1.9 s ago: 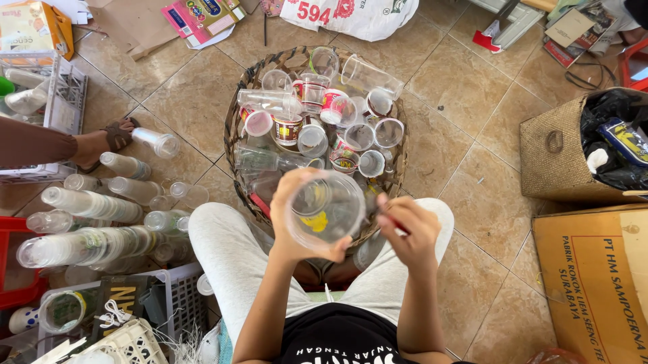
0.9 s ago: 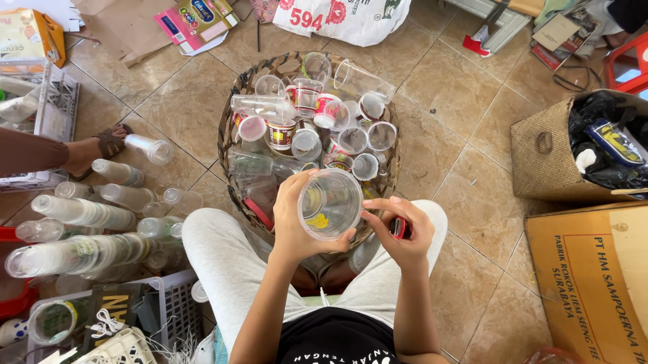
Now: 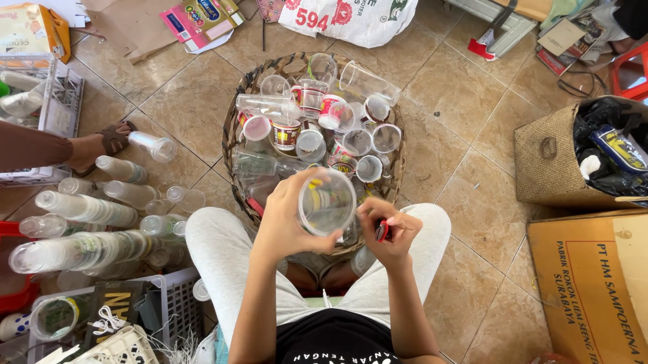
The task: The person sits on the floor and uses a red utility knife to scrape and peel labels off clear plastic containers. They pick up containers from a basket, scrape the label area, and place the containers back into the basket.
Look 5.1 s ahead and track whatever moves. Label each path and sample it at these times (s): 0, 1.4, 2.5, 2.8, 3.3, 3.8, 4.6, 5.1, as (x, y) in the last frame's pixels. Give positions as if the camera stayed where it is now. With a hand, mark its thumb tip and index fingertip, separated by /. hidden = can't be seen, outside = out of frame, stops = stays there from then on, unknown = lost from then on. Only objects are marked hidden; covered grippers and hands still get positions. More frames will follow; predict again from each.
clear plastic cup with yellow label: (325, 201) (301, 198) (317, 211) (324, 214) (331, 216) (325, 217) (320, 219) (322, 221)
red utility knife: (383, 230) (367, 204) (382, 227) (379, 219) (374, 215) (379, 224) stops
left hand: (344, 236)/(321, 171) (326, 229)/(284, 164) (353, 245)/(298, 182) (358, 241)/(311, 185) (364, 235)/(323, 185) (353, 249)/(318, 190) stops
right hand: (361, 212)/(392, 217) (371, 186)/(366, 162) (370, 236)/(356, 230) (369, 227)/(357, 218) (366, 221)/(355, 212) (371, 230)/(360, 226) (369, 233)/(356, 222) (368, 233)/(356, 222)

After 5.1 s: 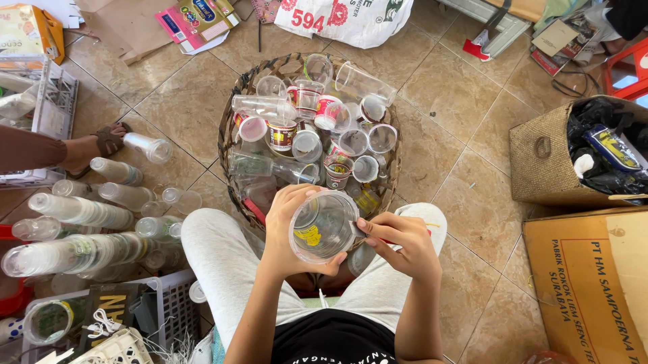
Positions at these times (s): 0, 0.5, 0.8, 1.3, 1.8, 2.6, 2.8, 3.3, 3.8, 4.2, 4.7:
clear plastic cup with yellow label: (321, 224) (328, 228) (332, 228) (264, 201) (292, 192) (324, 165) (328, 139) (332, 162) (338, 178) (343, 191) (340, 201)
red utility knife: (379, 230) (385, 230) (395, 221) (346, 218) (367, 195) (406, 179) (396, 178) (403, 198) (400, 200) (399, 212) (391, 223)
left hand: (351, 255)/(314, 195) (356, 258)/(323, 198) (353, 266)/(328, 194) (298, 226)/(246, 169) (304, 233)/(268, 165) (261, 140)/(293, 104) (310, 150)/(303, 126) (341, 175)/(329, 141) (350, 188)/(322, 154) (360, 198)/(328, 174) (352, 203)/(329, 185)
right hand: (367, 235)/(356, 225) (372, 235)/(360, 224) (381, 219)/(372, 206) (336, 225)/(337, 218) (351, 191)/(350, 190) (367, 171)/(377, 173) (366, 164)/(375, 174) (377, 167)/(378, 184) (391, 172)/(384, 189) (393, 182)/(384, 199) (385, 195)/(378, 207)

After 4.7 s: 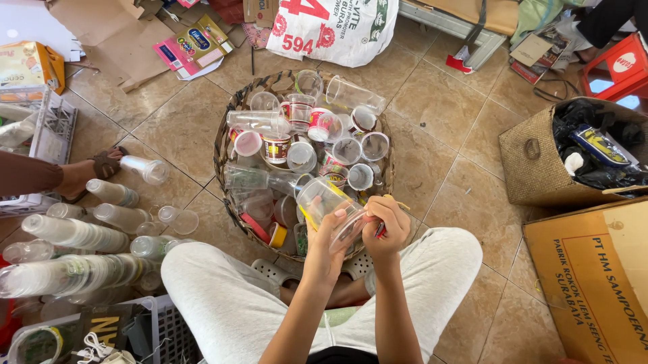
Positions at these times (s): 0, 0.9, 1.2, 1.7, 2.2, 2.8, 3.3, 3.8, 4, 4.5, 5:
clear plastic cup with yellow label: (330, 210) (302, 206) (304, 208) (306, 206) (280, 206) (269, 200) (293, 206) (310, 207) (314, 207) stops
red utility knife: (380, 229) (348, 236) (350, 236) (347, 234) (360, 217) (345, 224) (351, 237) (359, 233) (357, 233) (357, 231) (362, 231)
left hand: (341, 211)/(320, 196) (309, 208)/(295, 192) (310, 211)/(296, 191) (314, 212)/(298, 193) (278, 205)/(272, 190) (272, 204)/(260, 183) (309, 218)/(280, 183) (312, 219)/(305, 188) (313, 216)/(306, 185) (309, 212)/(317, 184) (308, 204)/(327, 191)
right hand: (371, 201)/(366, 214) (331, 235)/(331, 218) (332, 233)/(334, 216) (335, 231)/(326, 213) (348, 209)/(338, 194) (332, 234)/(342, 231) (355, 234)/(353, 201) (351, 234)/(349, 205) (349, 230)/(342, 205) stops

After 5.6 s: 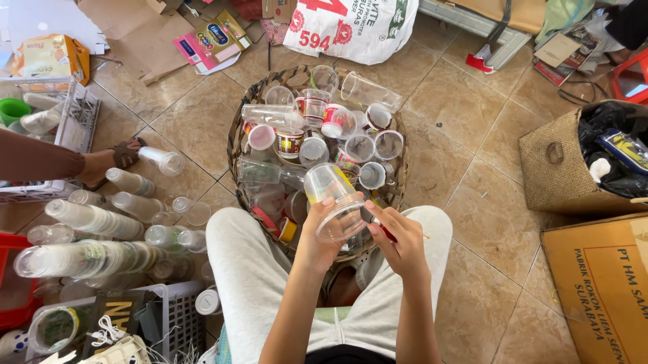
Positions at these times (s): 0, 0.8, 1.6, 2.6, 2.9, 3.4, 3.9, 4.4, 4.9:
clear plastic cup with yellow label: (334, 200) (332, 203) (331, 203) (337, 205) (337, 205) (335, 204) (329, 204) (326, 208) (289, 201)
red utility knife: (385, 231) (376, 232) (382, 235) (381, 238) (382, 238) (379, 237) (373, 232) (387, 229) (394, 250)
left hand: (323, 199)/(351, 194) (324, 205)/(340, 187) (330, 207)/(327, 183) (334, 209)/(335, 189) (334, 209)/(333, 187) (334, 208)/(331, 186) (331, 209)/(320, 184) (337, 218)/(316, 186) (309, 211)/(274, 183)
right hand: (371, 224)/(364, 202) (364, 229)/(364, 205) (369, 230)/(367, 207) (370, 234)/(365, 211) (370, 234)/(365, 212) (369, 232)/(363, 214) (367, 228)/(360, 207) (386, 213)/(390, 185) (348, 219)/(346, 214)

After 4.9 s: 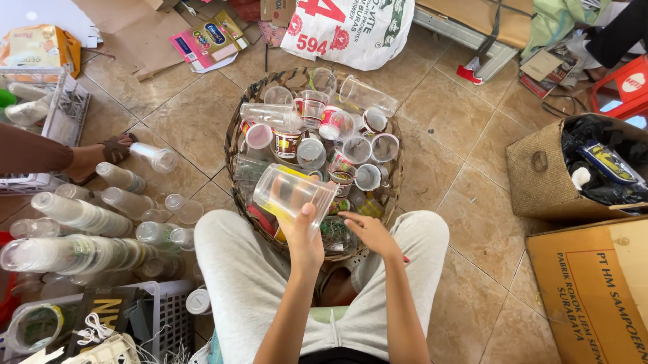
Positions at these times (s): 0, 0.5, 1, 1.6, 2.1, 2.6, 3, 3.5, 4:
clear plastic cup with yellow label: (294, 196) (297, 201) (316, 201) (333, 205) (333, 206) (336, 210) (339, 212) (338, 208) (333, 194)
red utility knife: (390, 250) (347, 224) (369, 225) (371, 243) (375, 242) (374, 233) (369, 239) (366, 240) (367, 226)
left hand: (314, 206)/(277, 178) (330, 212)/(277, 182) (324, 211)/(306, 182) (341, 221)/(324, 186) (345, 223)/(324, 188) (360, 230)/(319, 187) (365, 232)/(318, 188) (361, 228)/(318, 184) (333, 217)/(319, 173)
right hand: (346, 218)/(343, 214) (337, 232)/(343, 231) (371, 232)/(372, 203) (357, 242)/(357, 225) (359, 237)/(354, 232) (380, 221)/(374, 208) (380, 218)/(375, 206) (373, 232)/(367, 226) (364, 225)/(360, 212)

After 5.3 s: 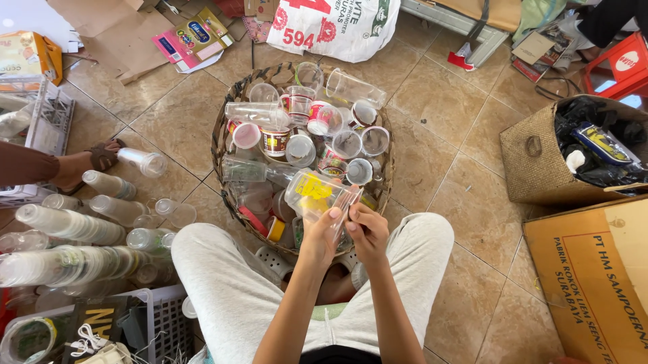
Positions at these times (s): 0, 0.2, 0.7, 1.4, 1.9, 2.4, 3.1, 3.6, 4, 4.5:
clear plastic cup with yellow label: (322, 201) (326, 200) (327, 201) (314, 198) (307, 196) (289, 203) (294, 204) (302, 204) (308, 204) (269, 198)
red utility knife: (356, 220) (358, 224) (362, 225) (367, 224) (357, 235) (355, 232) (356, 229) (358, 230) (362, 232) (354, 217)
left hand: (339, 205)/(321, 178) (346, 212)/(328, 173) (344, 215)/(331, 178) (295, 207)/(316, 174) (278, 206)/(312, 168) (257, 202)/(296, 179) (261, 199)/(304, 183) (268, 197)/(304, 184) (278, 191)/(312, 186) (239, 187)/(273, 176)
right hand: (348, 222)/(343, 218) (367, 207)/(358, 207) (368, 207)/(365, 191) (362, 220)/(356, 207) (342, 232)/(334, 222) (333, 232)/(326, 225) (334, 231)/(326, 227) (339, 233)/(329, 226) (341, 233)/(336, 232) (350, 216)/(344, 207)

